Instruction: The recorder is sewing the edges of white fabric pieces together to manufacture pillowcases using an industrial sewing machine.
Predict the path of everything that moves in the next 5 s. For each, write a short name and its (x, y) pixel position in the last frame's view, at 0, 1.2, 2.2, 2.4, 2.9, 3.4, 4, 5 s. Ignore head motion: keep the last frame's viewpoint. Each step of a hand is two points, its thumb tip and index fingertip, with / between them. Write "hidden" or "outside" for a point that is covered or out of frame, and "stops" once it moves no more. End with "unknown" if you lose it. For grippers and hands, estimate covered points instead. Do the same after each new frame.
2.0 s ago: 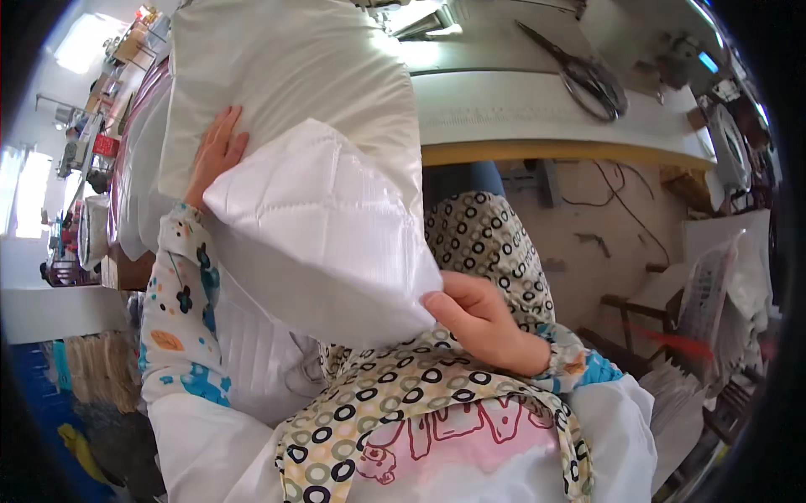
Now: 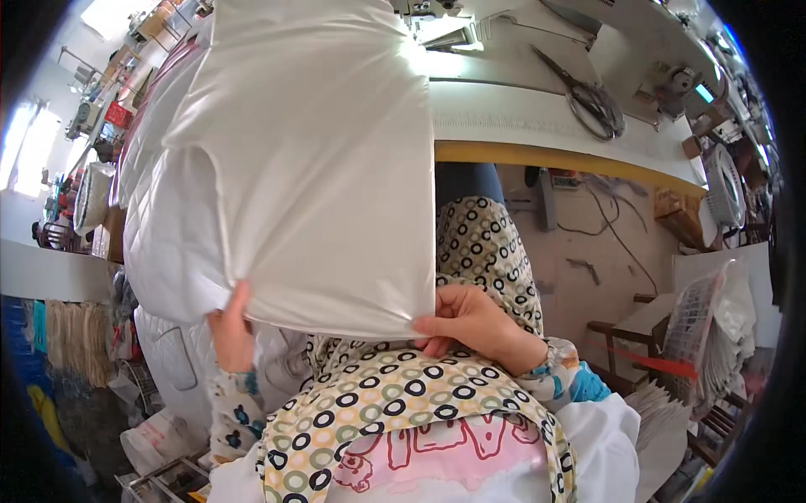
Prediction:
white satin quilted fabric panel: (315, 176) (316, 95) (322, 39) (322, 26) (322, 23) stops
white satin quilted fabric panel: (183, 365) (183, 365) (183, 365) (183, 365) (183, 365) (183, 365) (183, 365) (228, 326)
left hand: (239, 292)/(233, 277) (234, 229)/(222, 218) (259, 119)/(250, 116) (267, 98)/(258, 94) (281, 60)/(268, 59) (280, 54)/(271, 58) (283, 52)/(274, 53) (309, 312)/(275, 302)
right hand: (421, 322)/(417, 323) (438, 153)/(420, 137) (440, 142)/(428, 129) (426, 113)/(423, 101) (430, 75)/(437, 72) (462, 34)/(460, 39) (465, 25)/(461, 35) (491, 62)/(506, 81)

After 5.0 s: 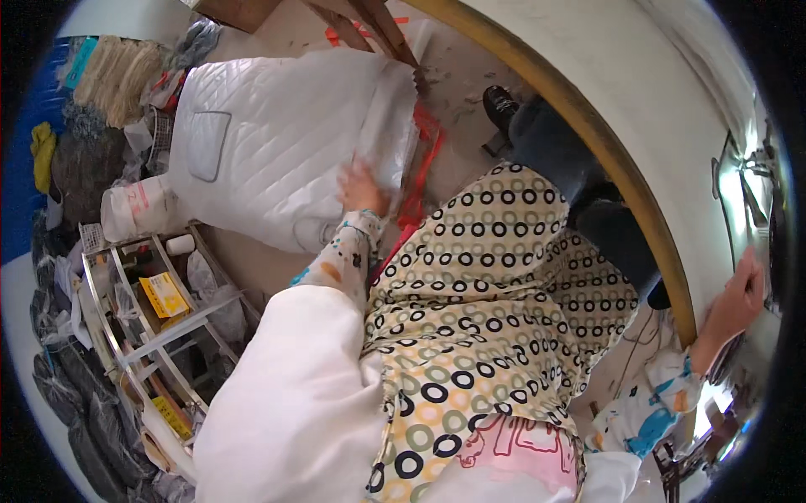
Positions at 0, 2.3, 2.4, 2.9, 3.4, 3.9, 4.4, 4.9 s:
white satin quilted fabric panel: (290, 148) (211, 136) (176, 135) hidden (766, 321) hidden (743, 354) (694, 260)
left hand: (388, 192)/(360, 158) (170, 151)/(172, 146) (116, 116)/(121, 107) (685, 261)/(729, 231) (678, 228)/(716, 185) unknown
right hand: (748, 253)/(736, 270) (502, 214)/(497, 200) (503, 217)/(501, 198) (459, 279)/(451, 252) (734, 157)/(719, 164) (747, 176)/(744, 169) (722, 189)/(710, 189) (707, 184)/(707, 178)

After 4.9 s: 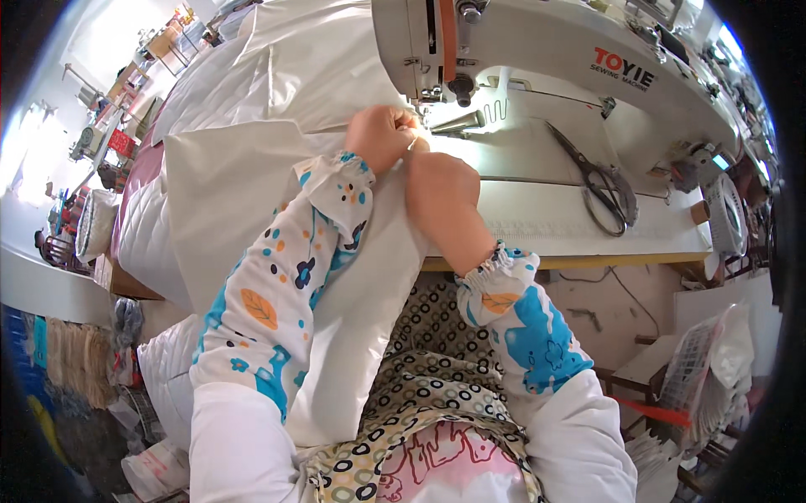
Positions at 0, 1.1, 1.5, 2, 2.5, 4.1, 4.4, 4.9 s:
white satin quilted fabric panel: (340, 277) (354, 260) (343, 271) (329, 283) (334, 263) (375, 225) (423, 265) (368, 350)
left hand: (415, 137)/(408, 133) (403, 117)/(397, 112) (399, 119)/(391, 114) (356, 132)/(319, 127) (360, 133)/(331, 125) (374, 110)/(385, 98) (338, 356)/(344, 297) outside
right hand: (422, 171)/(425, 164) (468, 98)/(461, 106) (460, 142)/(455, 135) (415, 358)/(390, 342) (425, 330)/(401, 314) (435, 186)/(428, 169) (458, 235)/(457, 244) (429, 483)/(444, 477)

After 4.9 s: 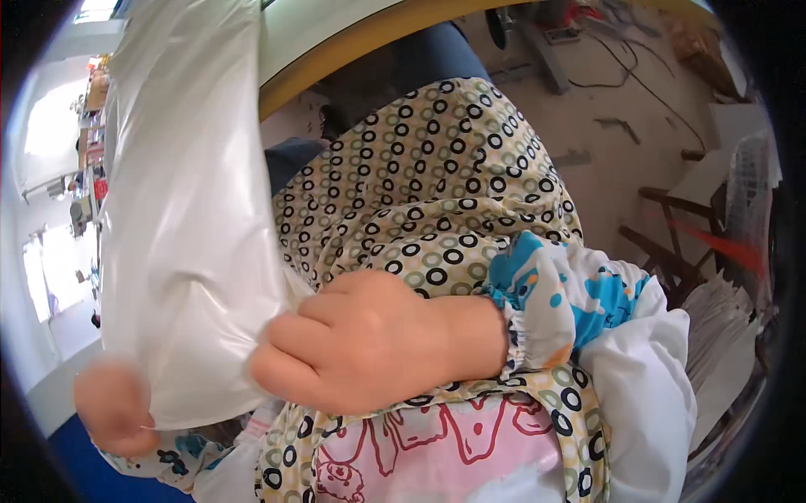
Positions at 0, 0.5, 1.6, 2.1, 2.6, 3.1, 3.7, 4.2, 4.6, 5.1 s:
white satin quilted fabric panel: (189, 214) (217, 136) (266, 178) (269, 215) (204, 265) (189, 287) (155, 266) (118, 299) (166, 273) (195, 202)
left hand: (156, 414)/(148, 418) (274, 365)/(269, 352) (279, 348)/(266, 344) (288, 335)/(277, 333) (178, 341)/(178, 366) (161, 355)/(162, 384) (226, 348)/(213, 356) (180, 340)/(160, 361) (251, 346)/(235, 340) (309, 318)/(329, 283)
right hand: (300, 367)/(298, 358) (343, 376)/(360, 373) (411, 340)/(425, 328) (403, 280)/(388, 265) (306, 333)/(283, 317) (326, 331)/(330, 354) (301, 289)/(314, 305) (262, 335)/(259, 363) (318, 347)/(327, 349) (328, 325)/(321, 302)

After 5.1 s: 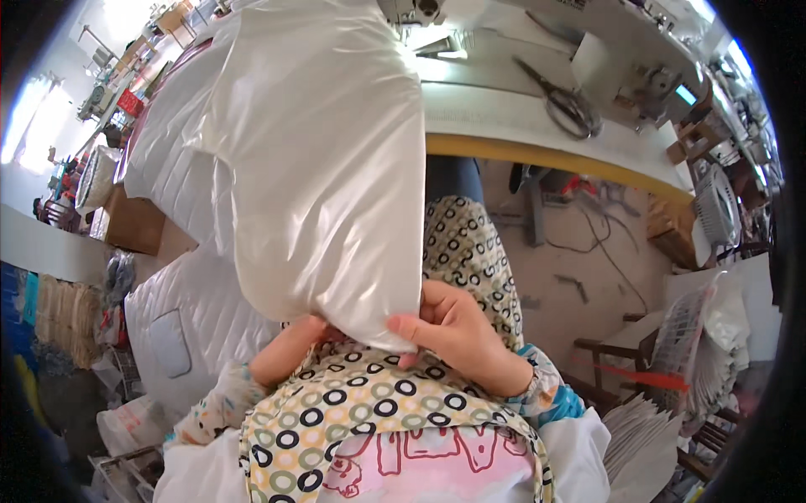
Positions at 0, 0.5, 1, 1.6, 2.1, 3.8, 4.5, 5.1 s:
white satin quilted fabric panel: (315, 163) (304, 151) (310, 115) (315, 81) (317, 60) (340, 25) (339, 22) (328, 26)
left hand: (344, 319)/(361, 303) (257, 271)/(256, 261) (258, 277)/(250, 265) (252, 207)/(251, 204) (261, 135)/(251, 135) (314, 39)/(305, 43) (313, 36)/(305, 40) (340, 42)/(324, 62)
right hand: (395, 319)/(383, 304) (397, 313)/(394, 311) (420, 124)/(403, 102) (414, 121)/(394, 99) (413, 134)/(391, 111) (460, 36)/(450, 40) (465, 34)/(452, 35) (360, 70)/(354, 67)

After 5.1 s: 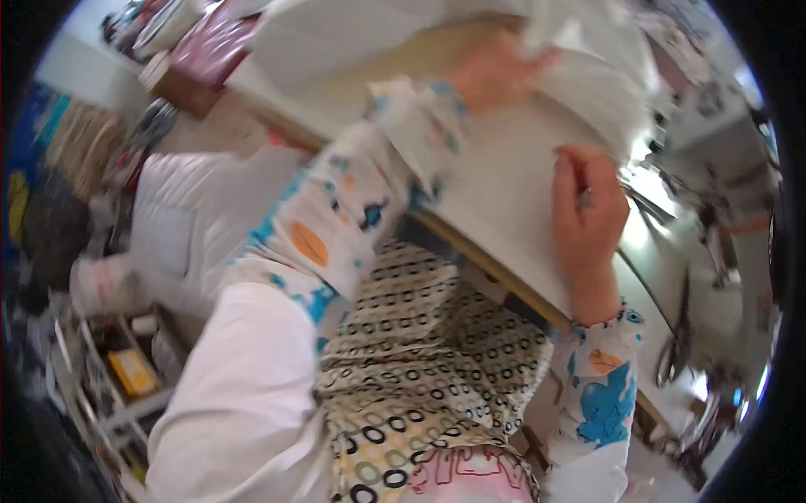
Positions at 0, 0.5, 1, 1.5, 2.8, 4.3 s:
white satin quilted fabric panel: (554, 44) (548, 20) stops
white satin quilted fabric panel: (201, 220) (229, 239) (224, 234) (248, 224) (143, 254) (443, 275)
left hand: (551, 72)/(509, 70) (292, 270)/(277, 252) (298, 288)/(296, 276) (269, 268)/(277, 265) (56, 150)/(59, 133) (592, 208)/(585, 196)
right hand: (567, 166)/(563, 155) (497, 132)/(491, 124) (308, 252)/(309, 256) (387, 211)/(399, 188) (364, 312)/(366, 270) (517, 274)/(509, 262)

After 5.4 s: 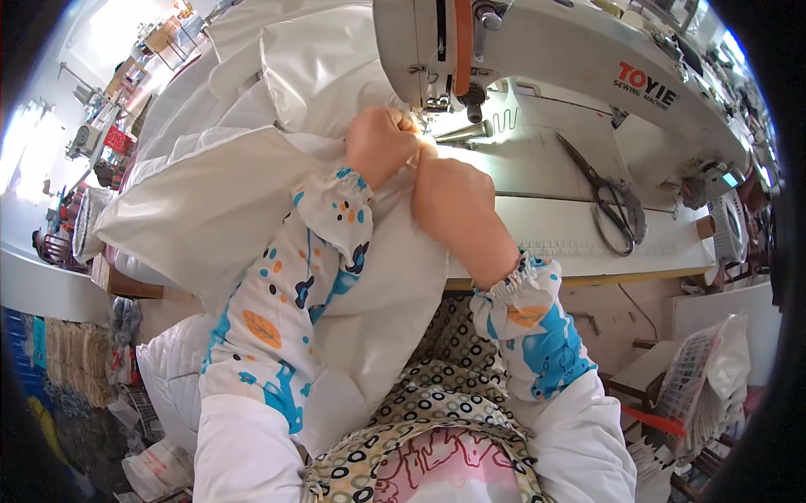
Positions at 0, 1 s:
white satin quilted fabric panel: (334, 283) (351, 266)
right hand: (430, 179)/(430, 164) (482, 105)/(476, 116)

